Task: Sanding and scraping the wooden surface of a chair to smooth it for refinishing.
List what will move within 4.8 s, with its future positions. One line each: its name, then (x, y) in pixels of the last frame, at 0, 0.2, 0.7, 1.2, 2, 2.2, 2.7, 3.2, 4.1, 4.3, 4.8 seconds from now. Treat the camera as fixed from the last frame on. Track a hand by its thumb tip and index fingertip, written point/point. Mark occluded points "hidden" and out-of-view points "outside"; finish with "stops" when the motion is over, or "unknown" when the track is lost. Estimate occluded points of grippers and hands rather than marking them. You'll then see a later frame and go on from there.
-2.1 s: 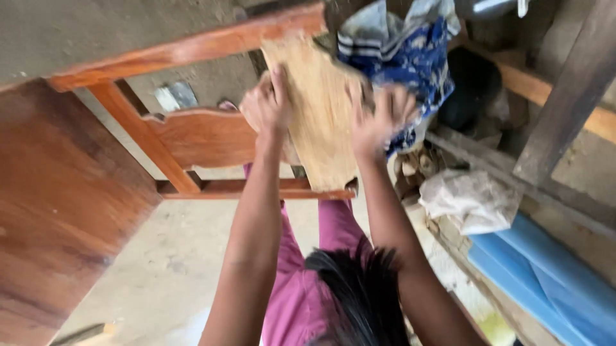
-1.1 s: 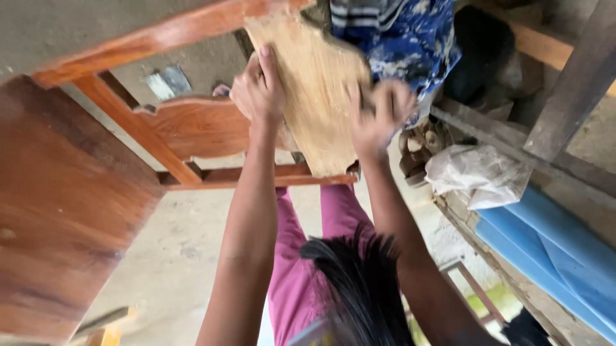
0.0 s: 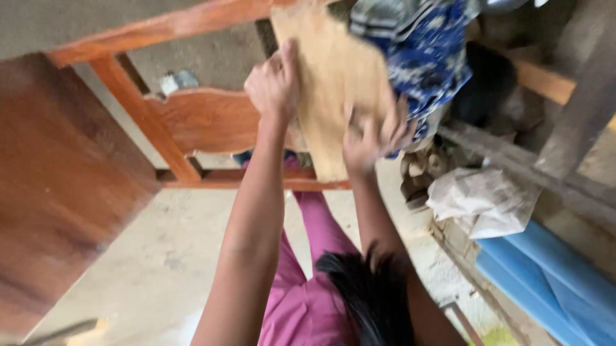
folded piece of sandpaper: (356, 125) (355, 132) (346, 75) (358, 111) (336, 176) (345, 136) (354, 139) (376, 156) (379, 50) (470, 73) (394, 145)
left hand: (290, 45)/(284, 83) (290, 46)/(287, 73) (283, 51)/(282, 75) (265, 68)/(271, 92) (270, 62)/(266, 94) (264, 69)/(257, 93) (264, 61)/(263, 85) (270, 54)/(264, 81) (260, 60)/(245, 39) (324, 39)/(282, 31) (318, 173)/(294, 164)
right hand: (348, 107)/(362, 121) (347, 113)/(360, 127) (335, 61)/(364, 49) (344, 94)/(359, 103) (337, 167)/(334, 171) (348, 140)/(344, 124) (346, 128)/(355, 144) (369, 143)/(374, 154) (361, 31)/(383, 28) (450, 52)/(478, 36) (389, 138)/(400, 136)

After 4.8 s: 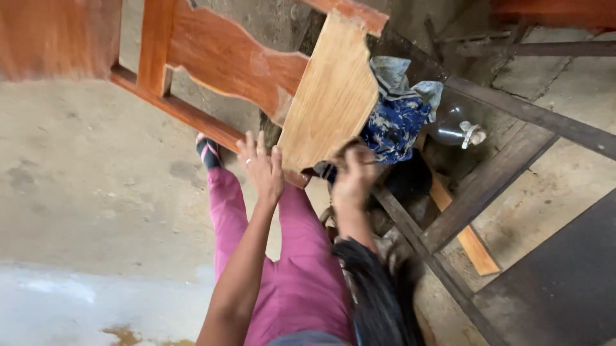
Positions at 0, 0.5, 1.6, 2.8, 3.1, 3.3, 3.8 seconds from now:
folded piece of sandpaper: (348, 154) (260, 164) (305, 86) (296, 93) (302, 89) (299, 80) (303, 67)
left hand: (278, 149)/(263, 132) (273, 160)/(272, 141) (277, 49)/(261, 45) (294, 97)/(298, 87) (284, 77)/(272, 34) (276, 55)/(272, 39) (275, 65)/(269, 48)
right hand: (348, 147)/(356, 150) (258, 166)/(263, 170) (301, 66)/(309, 79) (301, 81)/(307, 83) (297, 72)/(301, 81) (296, 63)/(297, 80) (301, 48)/(301, 69)

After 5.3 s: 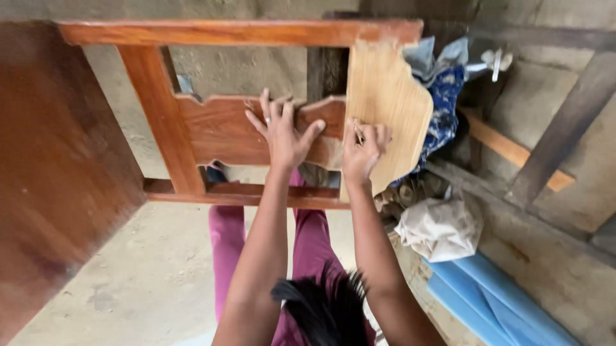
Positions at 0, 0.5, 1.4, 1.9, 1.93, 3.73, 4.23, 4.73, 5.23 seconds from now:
folded piece of sandpaper: (359, 135) (360, 138) (361, 143) (358, 140) (357, 160) (362, 65) (377, 114) (379, 185) (394, 160)
left hand: (323, 121)/(304, 104) (324, 120)/(300, 101) (325, 124)/(303, 107) (327, 120)/(307, 101) (326, 120)/(307, 101) (325, 126)/(305, 108) (328, 127)/(309, 107) (327, 125)/(309, 105) (329, 134)/(306, 101)
right hand: (352, 119)/(354, 130) (354, 122)/(356, 137) (355, 127)/(357, 140) (355, 129)/(363, 125) (354, 140)/(360, 141) (351, 56)/(364, 76) (372, 101)/(379, 117) (375, 162)/(378, 177) (382, 146)/(386, 153)

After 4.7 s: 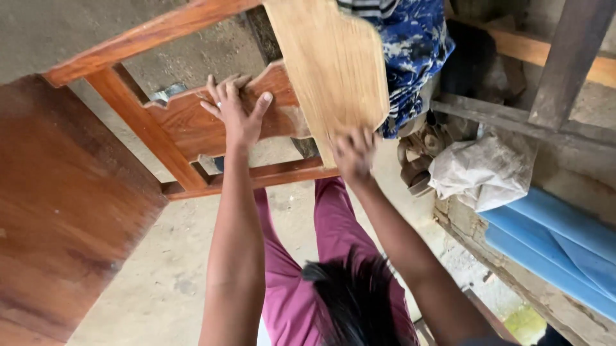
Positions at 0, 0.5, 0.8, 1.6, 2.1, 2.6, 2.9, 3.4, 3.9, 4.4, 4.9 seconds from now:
wooden chair: (168, 133) (168, 133) (168, 133) (140, 153) (49, 285) outside outside outside hidden outside outside
folded piece of sandpaper: (342, 142) (356, 111) (382, 115) (468, 66) (337, 169) hidden hidden hidden hidden outside hidden
left hand: (273, 94)/(250, 79) (277, 102)/(245, 76) (320, 133)/(297, 89) (299, 143)/(312, 153) (208, 308)/(216, 265) outside outside outside outside outside outside
right hand: (331, 119)/(338, 134) (336, 99)/(345, 105) (370, 102)/(377, 113) (476, 46)/(475, 48) (320, 179)/(334, 175) unknown

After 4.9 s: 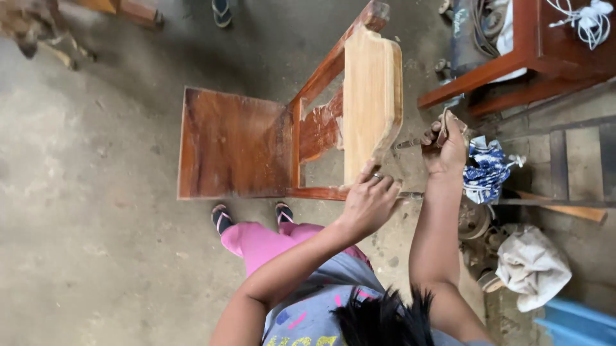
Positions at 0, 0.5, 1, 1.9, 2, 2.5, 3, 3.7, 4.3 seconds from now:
wooden chair: (294, 136) (283, 124) (307, 116) (319, 94) (325, 92) (330, 98) (335, 82) (332, 85) (328, 88)
folded piece of sandpaper: (449, 125) (419, 111) (414, 95) (413, 99) (413, 54) (413, 98) (411, 50) (409, 72) (410, 69)
left hand: (406, 198)/(398, 185) (354, 158)/(363, 149) (393, 28)/(381, 48) (392, 30)/(380, 52) (397, 28)/(387, 52) (389, 28)/(375, 52) (396, 12)/(380, 40) (391, 19)/(382, 46) (389, 24)/(379, 51)
right hand: (449, 109)/(442, 117) (397, 95)/(406, 106) (400, 83)/(404, 96) (404, 55)/(411, 72) (397, 55)/(407, 70) (397, 78)/(406, 94) (398, 47)/(402, 60) (400, 62)/(405, 78) (400, 56)/(406, 75)

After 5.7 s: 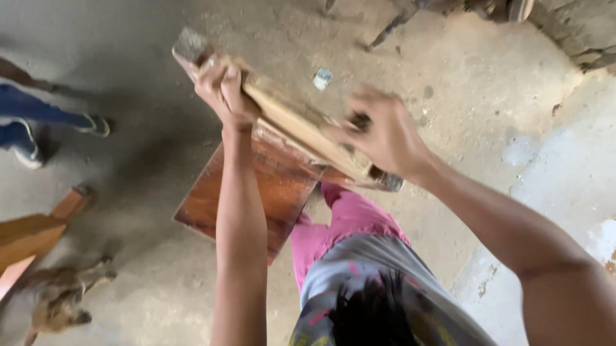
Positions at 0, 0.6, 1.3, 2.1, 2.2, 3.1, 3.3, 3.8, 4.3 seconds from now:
wooden chair: (279, 159) (264, 159) (276, 159) (311, 148) (317, 158) (297, 176) (295, 174) (298, 180) (300, 182)
folded piece of sandpaper: (354, 123) (280, 69) (274, 63) (333, 86) (347, 98) (321, 83) (304, 78) (331, 99) (300, 76)
left hand: (226, 68)/(251, 84) (223, 70)/(244, 86) (228, 66)/(249, 73) (359, 125)/(304, 118) (361, 125)/(304, 118) (358, 127)/(305, 128) stops
right hand: (318, 123)/(340, 124) (264, 87)/(291, 88) (257, 83)/(280, 75) (309, 99)/(338, 88) (321, 107)/(347, 96) (303, 97)/(328, 99) (294, 99)/(326, 92) (306, 102)/(329, 105) (289, 92)/(316, 96)

